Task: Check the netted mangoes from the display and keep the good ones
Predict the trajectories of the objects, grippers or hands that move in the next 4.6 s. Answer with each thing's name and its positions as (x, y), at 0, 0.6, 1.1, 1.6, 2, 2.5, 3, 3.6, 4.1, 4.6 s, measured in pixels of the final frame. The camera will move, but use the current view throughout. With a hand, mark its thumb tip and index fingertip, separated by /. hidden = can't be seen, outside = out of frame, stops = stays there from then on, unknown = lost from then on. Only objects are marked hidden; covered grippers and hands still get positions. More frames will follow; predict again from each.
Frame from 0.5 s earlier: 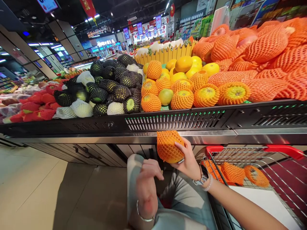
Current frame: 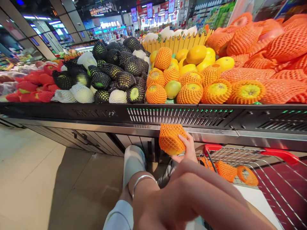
mango in orange foam net: (172, 139) (176, 140) (174, 145) (174, 142) (170, 148) (168, 147) (162, 144) (161, 144) (174, 152) (169, 148)
right hand: (171, 151)/(178, 136) (173, 151)/(185, 138) (171, 157)/(180, 142) (172, 157)/(179, 131) (178, 163)/(175, 134) (179, 150)/(169, 134) (165, 158)/(167, 146) (169, 156)/(170, 156) (175, 158)/(167, 157) (177, 156)/(175, 129)

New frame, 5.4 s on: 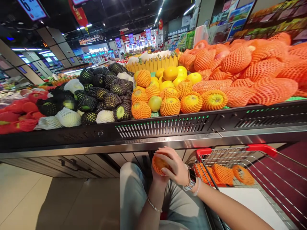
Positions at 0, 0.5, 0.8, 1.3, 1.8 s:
mango in orange foam net: (162, 164) (164, 161) (157, 156) stops
long papaya in red-orange net: (212, 86) (212, 86) (212, 86) (208, 85) (258, 74)
right hand: (161, 171)/(155, 155) (178, 148)/(170, 145) (205, 80)/(204, 70) (197, 93)/(198, 80) (230, 77)/(252, 61)

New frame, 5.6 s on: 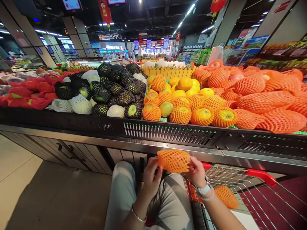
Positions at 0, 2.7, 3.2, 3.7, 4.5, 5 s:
yellow mango: (206, 93) (234, 131) (183, 156) (175, 157) (167, 161) (168, 164)
orange foam net sleeve: (174, 161) (156, 155) (149, 160) (152, 161) (153, 169) (154, 167)
left hand: (160, 168)/(164, 163) (141, 155)/(144, 153) (143, 164)/(143, 164) (141, 157)/(144, 154) (146, 161)/(152, 158) (148, 160)/(155, 157)
right hand: (188, 156)/(179, 159) (258, 135)/(235, 119) (194, 153)/(181, 148) (177, 161)/(179, 148) (164, 168)/(171, 152) (163, 175)/(169, 157)

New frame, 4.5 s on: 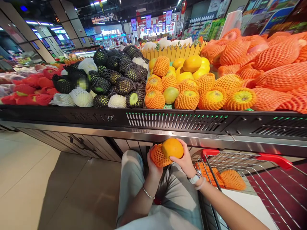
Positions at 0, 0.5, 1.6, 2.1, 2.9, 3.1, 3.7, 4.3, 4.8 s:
yellow mango: (172, 149) (173, 151) (168, 157) (166, 159) (157, 153) (160, 155) (170, 159) (171, 158) (168, 159)
orange foam net sleeve: (159, 157) (160, 154) (156, 155) (155, 156) (149, 154) (153, 155) (169, 159) (171, 159) (168, 159)
right hand: (170, 156)/(176, 140) (169, 162)/(174, 144) (164, 169)/(164, 152) (164, 172)/(162, 157) (166, 162)/(161, 149) (164, 163)/(164, 145) (179, 150)/(172, 146) (177, 145)/(169, 146) (176, 145)/(167, 148)

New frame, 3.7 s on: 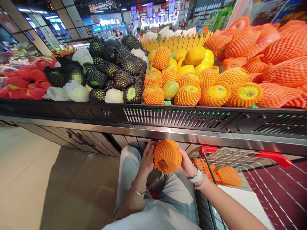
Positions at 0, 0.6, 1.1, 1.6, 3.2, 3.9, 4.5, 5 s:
yellow mango: (168, 156) (168, 155) (165, 155) (161, 152) (159, 153) (163, 155) (153, 147) (152, 148)
orange foam net sleeve: (167, 157) (168, 156) (165, 155) (161, 152) (159, 153) (163, 154) (156, 148) (154, 149)
left hand: (153, 144)/(157, 144) (156, 146)/(155, 149) (159, 148)/(160, 145) (151, 145)/(158, 145) (148, 144)/(157, 144) (152, 146)/(161, 147) (143, 143)/(154, 140) (143, 145)/(150, 141)
right hand: (177, 147)/(170, 143) (176, 142)/(167, 143) (174, 142)/(165, 145) (170, 144)/(166, 142) (167, 152)/(170, 158) (171, 146)/(167, 146) (168, 153)/(162, 150) (161, 159)/(159, 156)

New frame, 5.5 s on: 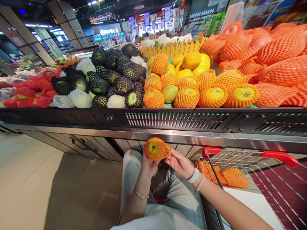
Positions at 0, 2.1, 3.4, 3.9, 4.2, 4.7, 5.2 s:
yellow mango: (157, 149) (165, 161) (175, 154) (168, 156) (172, 181) (175, 156) (163, 159)
orange foam net sleeve: (159, 149) (167, 161) (175, 154) (168, 156) (172, 181) (175, 156) (162, 160)
left hand: (145, 147)/(153, 144) (152, 151)/(158, 152) (167, 153)/(171, 148) (169, 163)/(160, 144) (165, 183)/(166, 148) (156, 153)/(153, 141) (154, 152)/(160, 151)

